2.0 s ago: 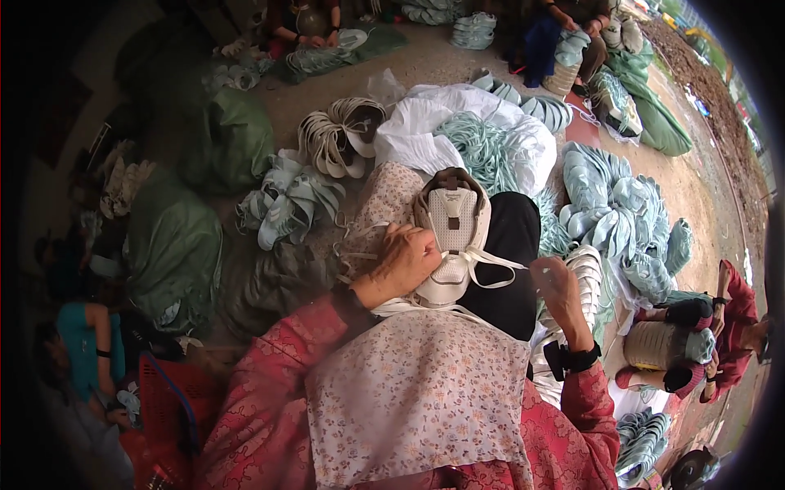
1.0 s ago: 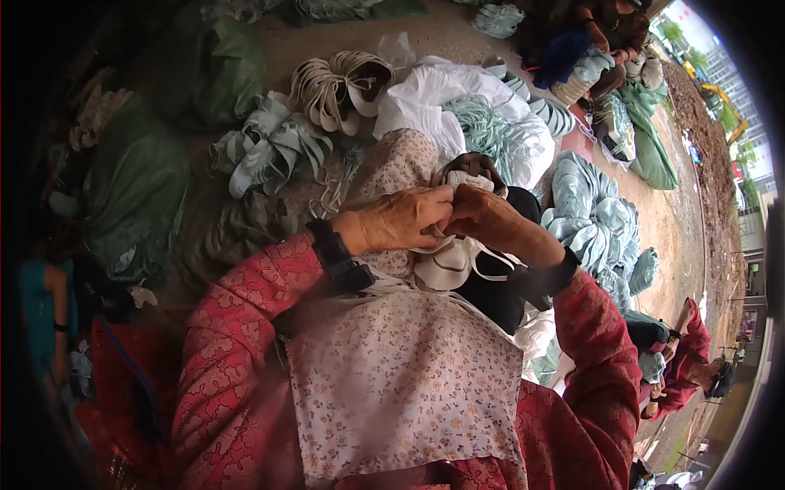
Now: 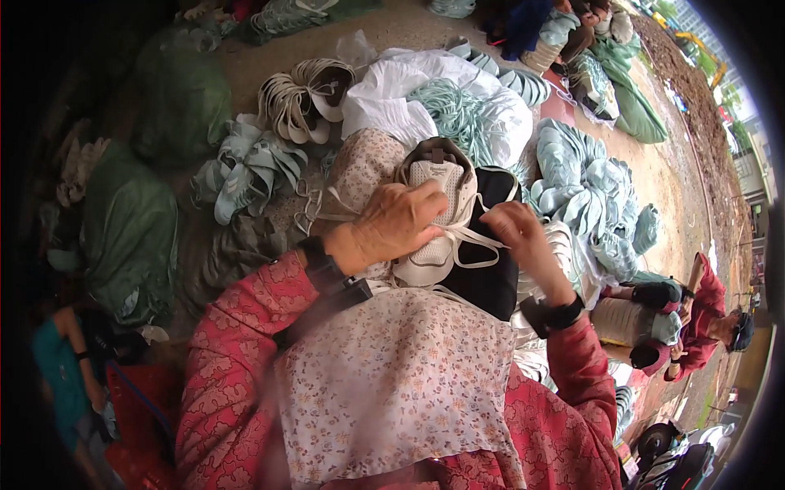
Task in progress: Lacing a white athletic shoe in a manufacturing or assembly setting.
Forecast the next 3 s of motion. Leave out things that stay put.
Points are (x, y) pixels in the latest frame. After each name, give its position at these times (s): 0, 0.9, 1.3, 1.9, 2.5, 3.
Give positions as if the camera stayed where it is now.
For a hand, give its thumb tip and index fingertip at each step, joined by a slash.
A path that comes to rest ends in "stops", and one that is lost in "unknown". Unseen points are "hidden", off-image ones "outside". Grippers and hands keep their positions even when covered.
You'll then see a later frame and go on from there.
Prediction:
white athletic shoe upper: (435, 211) (433, 213) (437, 203) (445, 207) (451, 218) (451, 218)
white flat shoelace: (466, 238) (405, 226) (416, 221) (441, 230) (465, 226) (454, 177)
left hand: (442, 232)/(436, 214) (222, 108)/(258, 100) (447, 270)/(445, 268) (455, 282)/(446, 278) (461, 102)/(473, 129) (423, 111)/(433, 110)
right hand: (494, 219)/(491, 217) (500, 204)/(496, 186) (465, 176)/(464, 170) (514, 166)/(505, 168) (594, 121)/(575, 120) (469, 100)/(452, 101)

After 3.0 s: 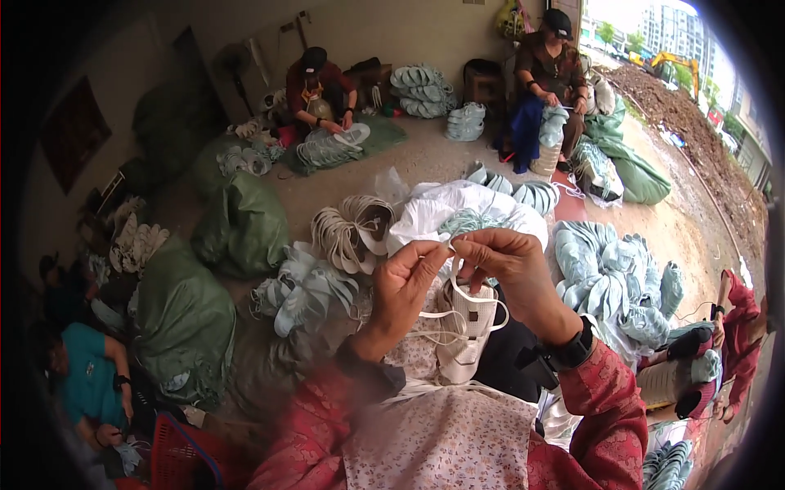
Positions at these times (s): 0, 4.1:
left hand: (441, 255)/(447, 252) (487, 313)/(492, 286)

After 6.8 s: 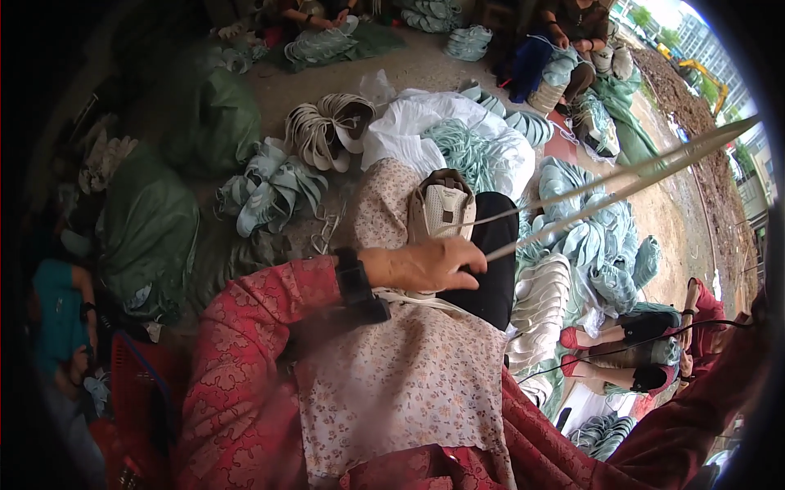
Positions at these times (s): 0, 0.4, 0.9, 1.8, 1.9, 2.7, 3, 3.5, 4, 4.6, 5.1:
white flat shoelace: (570, 208) (459, 236) (448, 241) (447, 243) (446, 242) (450, 247) (429, 237) (449, 241) (443, 246) (478, 250) (464, 260)
left hand: (474, 275)/(482, 249) (285, 143)/(302, 168) (362, 187)/(363, 181) (427, 249)/(397, 244) (426, 253)/(395, 247) (400, 226)/(391, 241) (335, 183)/(316, 206) (213, 202)/(225, 190) (224, 193)/(233, 189) (378, 171)/(381, 163) (453, 230)/(453, 225)

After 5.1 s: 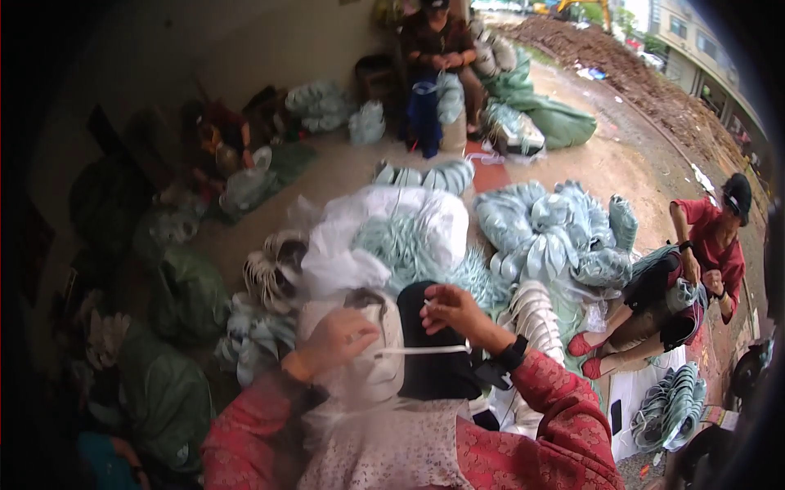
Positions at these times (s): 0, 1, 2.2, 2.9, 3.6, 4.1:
white athletic shoe upper: (372, 345) (378, 331) stops
white flat shoelace: (405, 350) (398, 344) (401, 344) (363, 334) (375, 342) (380, 339)
left hand: (373, 339)/(371, 334) (387, 332)/(386, 323) (390, 339)/(392, 332) (159, 218)/(154, 216) (349, 356)/(341, 351) (363, 361)/(352, 356)
right hand: (429, 305)/(427, 297) (413, 339)/(409, 335) (412, 335)/(398, 312) (399, 328)/(393, 313) (406, 335)/(404, 329) (397, 337)/(386, 313)

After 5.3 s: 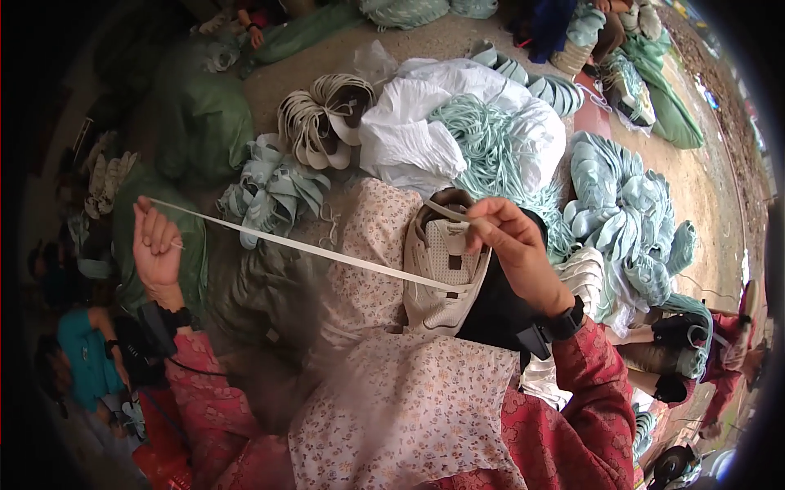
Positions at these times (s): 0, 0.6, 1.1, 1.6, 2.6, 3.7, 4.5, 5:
white flat shoelace: (399, 274) (429, 277) (444, 282) (436, 282) (451, 270) (490, 254) (473, 251) (485, 245)
left hand: (137, 209)/(142, 201) (133, 237)/(138, 218) (405, 268)/(404, 268) (417, 285)/(408, 283) (425, 284)/(425, 270) (428, 282)/(431, 270) (430, 293)/(425, 279) (424, 302)/(424, 284)
right hand: (483, 225)/(471, 216) (614, 289)/(607, 293) (495, 253)/(501, 230) (478, 261)/(487, 232) (444, 275)/(444, 268) (528, 159)/(532, 157) (531, 177)/(509, 173) (669, 173)/(658, 160)

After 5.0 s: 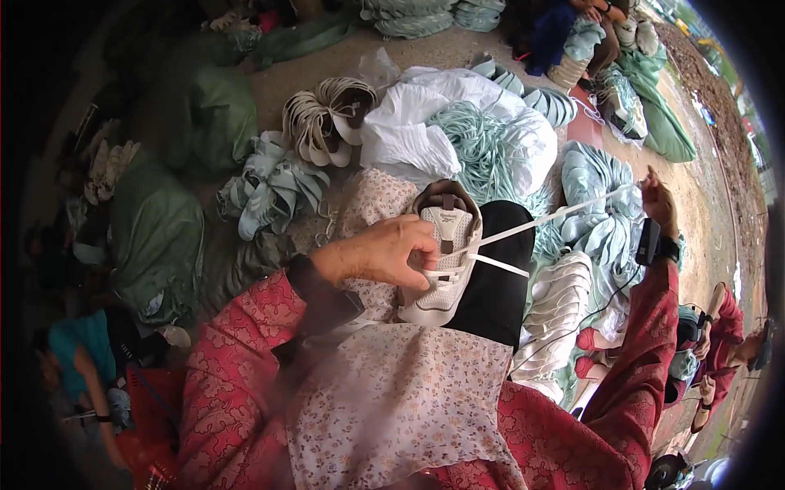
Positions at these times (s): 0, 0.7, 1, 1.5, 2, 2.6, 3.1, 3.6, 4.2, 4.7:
left hand: (421, 282)/(421, 265) (369, 395)/(390, 395) (369, 400)/(393, 401) (374, 406)/(374, 402) (375, 417)/(378, 411) (403, 369)/(414, 361) (376, 309)/(381, 301) (403, 331)/(417, 325) (403, 355)/(412, 354) (393, 323)/(408, 314)
right hand: (661, 178)/(651, 166) (448, 402)/(431, 390) (438, 371)/(428, 362) (425, 342)/(427, 341) (420, 342)/(421, 341) (418, 320)/(423, 310) (415, 314)/(418, 308) (415, 315)/(411, 303) (435, 330)/(434, 328) (434, 351)/(421, 341)

